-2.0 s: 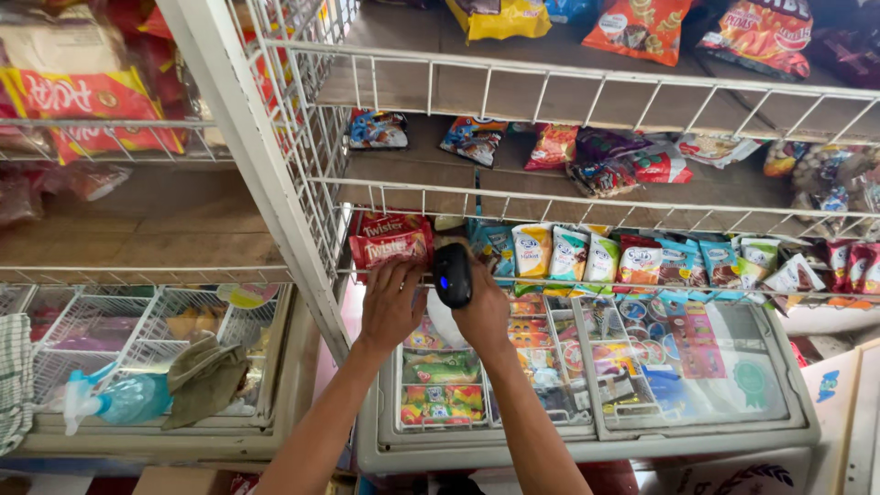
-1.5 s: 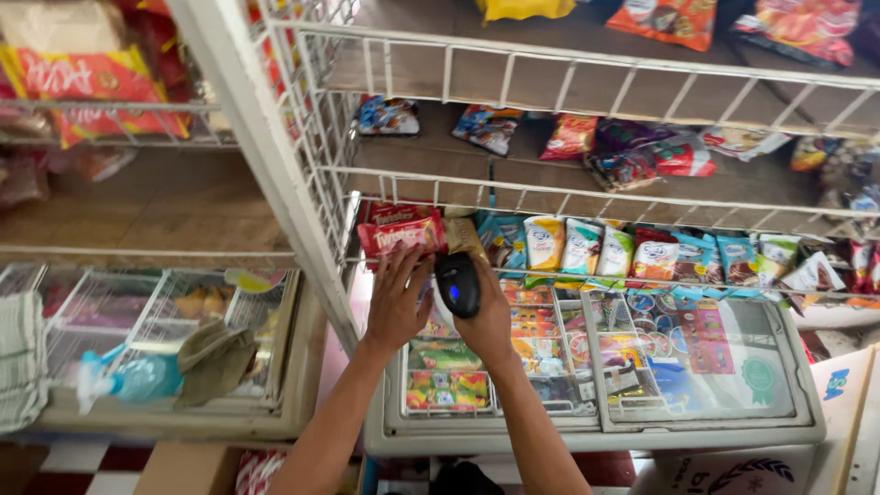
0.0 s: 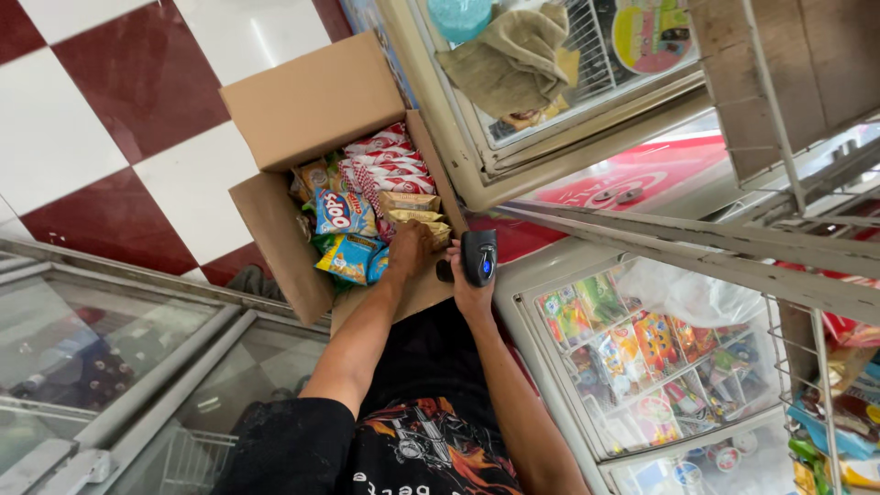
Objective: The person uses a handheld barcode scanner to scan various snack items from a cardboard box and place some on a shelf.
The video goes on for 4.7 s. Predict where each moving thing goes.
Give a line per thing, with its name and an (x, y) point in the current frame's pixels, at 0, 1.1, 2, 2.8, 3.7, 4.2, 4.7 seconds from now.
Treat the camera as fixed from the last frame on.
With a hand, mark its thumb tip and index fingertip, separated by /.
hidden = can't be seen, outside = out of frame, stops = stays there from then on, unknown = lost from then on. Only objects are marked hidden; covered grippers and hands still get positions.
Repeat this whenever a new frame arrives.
black handheld barcode scanner: (478, 256) (619, 355) (662, 399) (596, 364) outside outside outside
yellow-gold Twister snack packet: (432, 238) (542, 259) (573, 273) (580, 226) (678, 368) (856, 419) outside
left hand: (435, 238)/(430, 231) (528, 258)/(519, 256) (586, 309)/(595, 295) (595, 279)/(602, 251) (702, 428)/(770, 460) (838, 481)/outside outside
right hand: (456, 255)/(458, 242) (584, 339)/(611, 330) (619, 373)/(648, 365) (561, 368)/(555, 367) (673, 477)/(716, 482) outside outside

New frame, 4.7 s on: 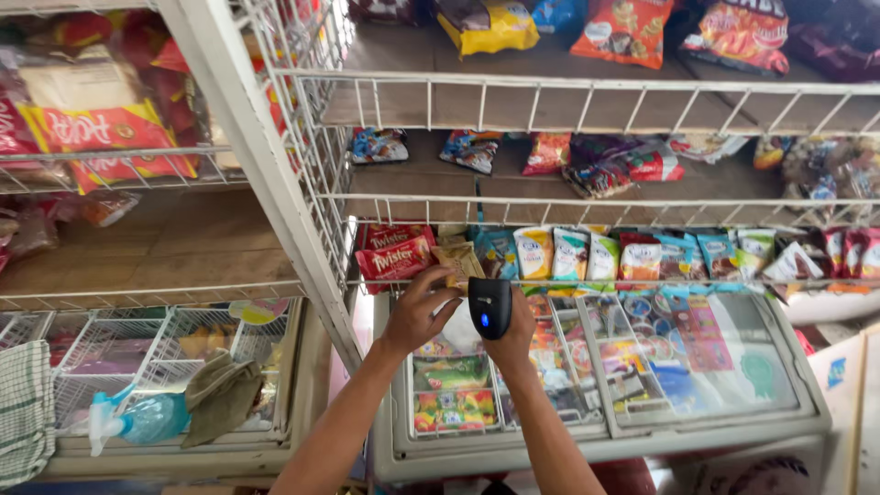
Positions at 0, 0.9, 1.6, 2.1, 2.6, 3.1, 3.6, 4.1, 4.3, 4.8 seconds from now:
black handheld barcode scanner: (490, 305) (469, 313) outside outside outside (357, 479) (393, 424) (403, 410) (405, 402) (390, 447)
yellow-gold Twister snack packet: hidden hidden outside outside outside outside (334, 481) (348, 477) (346, 469) (329, 426)
left hand: (459, 304)/(458, 291) (445, 311)/(444, 286) outside outside outside outside (290, 494)/(306, 475) (315, 482)/(319, 460) (329, 483)/(320, 454) (322, 440)/(304, 421)
right hand: (483, 304)/(497, 287) (467, 321)/(483, 291) outside outside outside outside/(347, 488) (370, 456)/(375, 437) (379, 443)/(385, 427) (379, 435)/(386, 417) (378, 481)/(388, 475)

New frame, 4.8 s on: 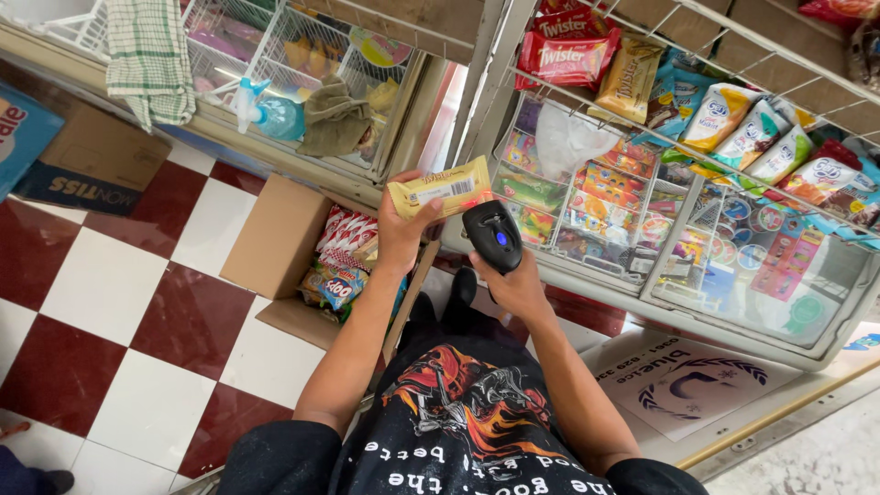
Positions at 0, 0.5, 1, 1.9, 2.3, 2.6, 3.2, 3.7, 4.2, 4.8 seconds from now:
black handheld barcode scanner: (492, 235) (506, 232) (585, 220) (663, 216) (710, 181) (717, 146) (736, 59) (718, 73) (672, 126) (424, 242)
yellow-gold Twister snack packet: (440, 190) (468, 190) (500, 207) (587, 186) (646, 116) (688, 65) outside outside (665, 49) (665, 49)
left hand: (437, 202)/(420, 175) (466, 204)/(452, 178) (493, 207)/(491, 196) (588, 184)/(593, 182) (663, 108)/(679, 80) (690, 52)/(707, 4) (702, 47)/(722, 17) (690, 50)/(734, 3) (648, 105)/(666, 74) (387, 254)/(387, 253)
right hand: (473, 257)/(480, 255) (486, 253)/(493, 250) (558, 226)/(561, 213) (623, 224)/(638, 200) (664, 174)/(692, 151) (679, 138)/(736, 106) (710, 75)/(774, 31) (704, 87)/(758, 48) (653, 132)/(699, 101) (408, 255)/(405, 239)

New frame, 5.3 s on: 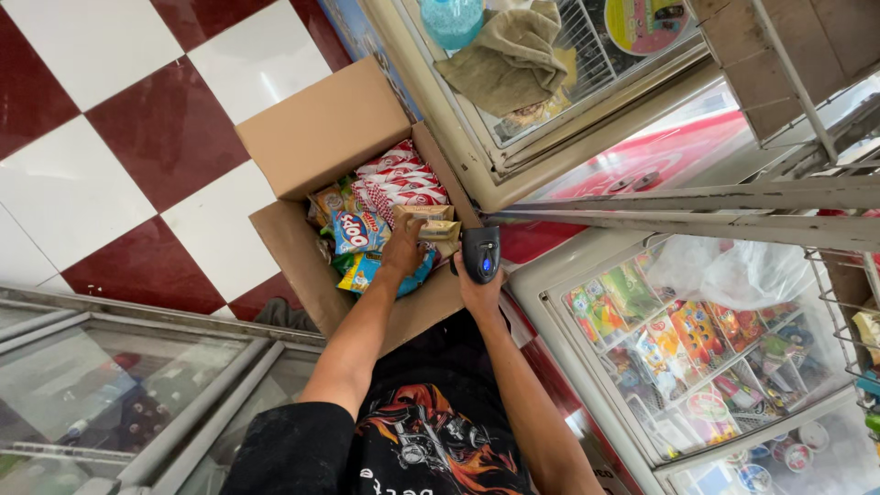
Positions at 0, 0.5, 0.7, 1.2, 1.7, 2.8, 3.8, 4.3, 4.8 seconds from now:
black handheld barcode scanner: (480, 254) (483, 258) (508, 257) (602, 295) (714, 367) (734, 404) (715, 403) (861, 493) outside
yellow-gold Twister snack packet: (439, 230) (440, 240) (448, 245) (517, 279) (600, 311) (633, 263) (642, 333) (746, 378) outside
left hand: (421, 250)/(421, 224) (426, 254)/(425, 237) (439, 257)/(432, 248) (510, 304)/(507, 276) (593, 350)/(605, 299) (664, 317)/(664, 280) (682, 410)/(720, 405) (730, 481)/outside outside
right hand: (457, 257)/(462, 249) (460, 262)/(468, 261) (483, 259)/(487, 251) (563, 291)/(587, 281) (663, 347)/(694, 331) (695, 395)/(695, 381) (677, 392)/(675, 374) (804, 456)/(835, 451) outside

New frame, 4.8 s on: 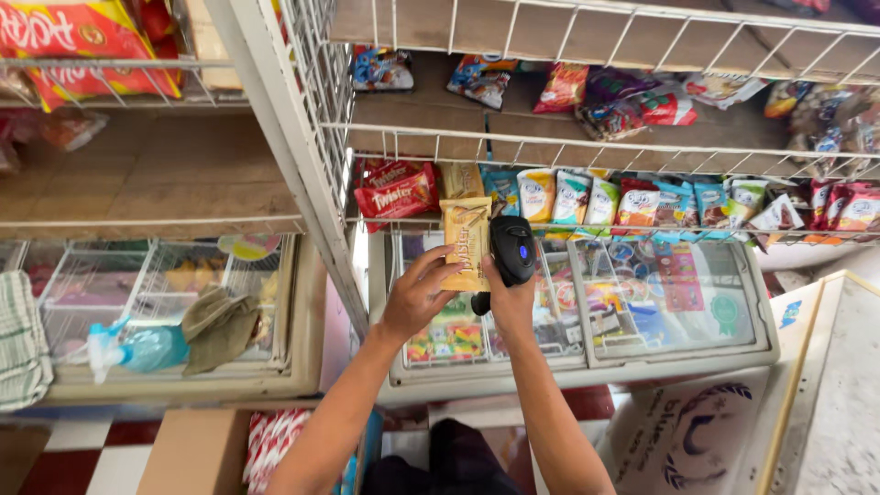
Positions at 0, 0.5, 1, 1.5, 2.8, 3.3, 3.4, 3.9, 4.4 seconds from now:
black handheld barcode scanner: (512, 250) (508, 208) (512, 205) (507, 214) (340, 477) (342, 461) (344, 447) (370, 375) (417, 349)
yellow-gold Twister snack packet: (465, 243) (462, 167) (467, 163) (469, 194) stops
tan Twister snack packet: hidden hidden hidden hidden (307, 457) (291, 463) (294, 458) (315, 426) (333, 379)
left hand: (458, 292)/(460, 266) (455, 208)/(464, 191) (473, 199)/(470, 178) (470, 210)/(466, 185) (313, 477)/(299, 479) (297, 472)/(299, 477) (295, 470)/(298, 474) (293, 436)/(300, 434) (310, 404)/(320, 381)
right hand: (484, 260)/(494, 246) (485, 214)/(500, 208) (489, 209)/(503, 199) (484, 221)/(498, 216) (357, 467)/(327, 466) (358, 458)/(334, 452) (354, 452)/(341, 443) (356, 400)/(360, 383) (389, 367)/(398, 352)

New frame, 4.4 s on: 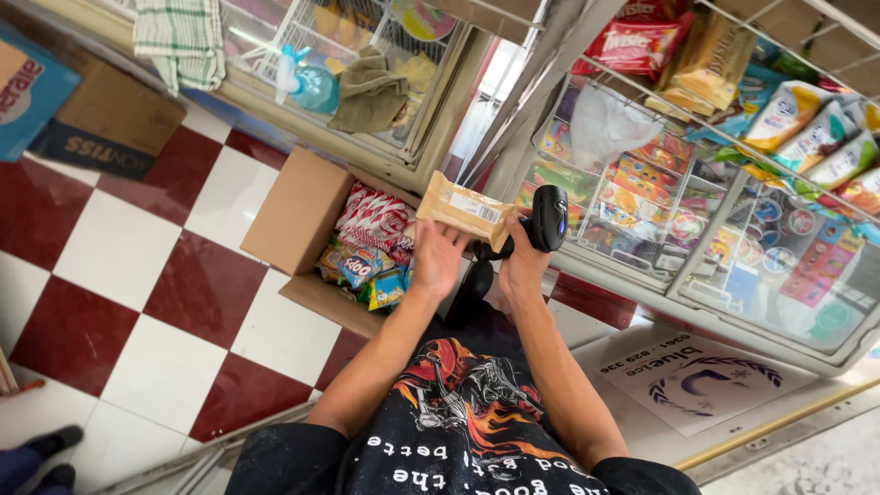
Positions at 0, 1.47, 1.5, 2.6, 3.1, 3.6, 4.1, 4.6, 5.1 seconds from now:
black handheld barcode scanner: (547, 219) (549, 250) (550, 250) (642, 231) (691, 233) (810, 194) outside outside outside
tan Twister snack packet: (465, 210) (500, 182) (500, 182) (541, 220) (604, 193) (704, 123) (795, 46) outside (774, 53)
left hand: (426, 219)/(438, 198) (491, 237)/(509, 199) (492, 236)/(510, 199) (538, 225)/(553, 212) (620, 197)/(641, 202) (737, 144)/(788, 79) (795, 83)/(852, 19) (847, 50)/(874, 13) (808, 93)/(862, 27)
right hand: (510, 221)/(524, 210) (539, 276)/(545, 244) (542, 277)/(547, 242) (596, 246)/(612, 217) (646, 237)/(664, 219) (752, 175)/(779, 169) (838, 113)/(863, 110) (869, 63)/outside (849, 112)/(877, 104)

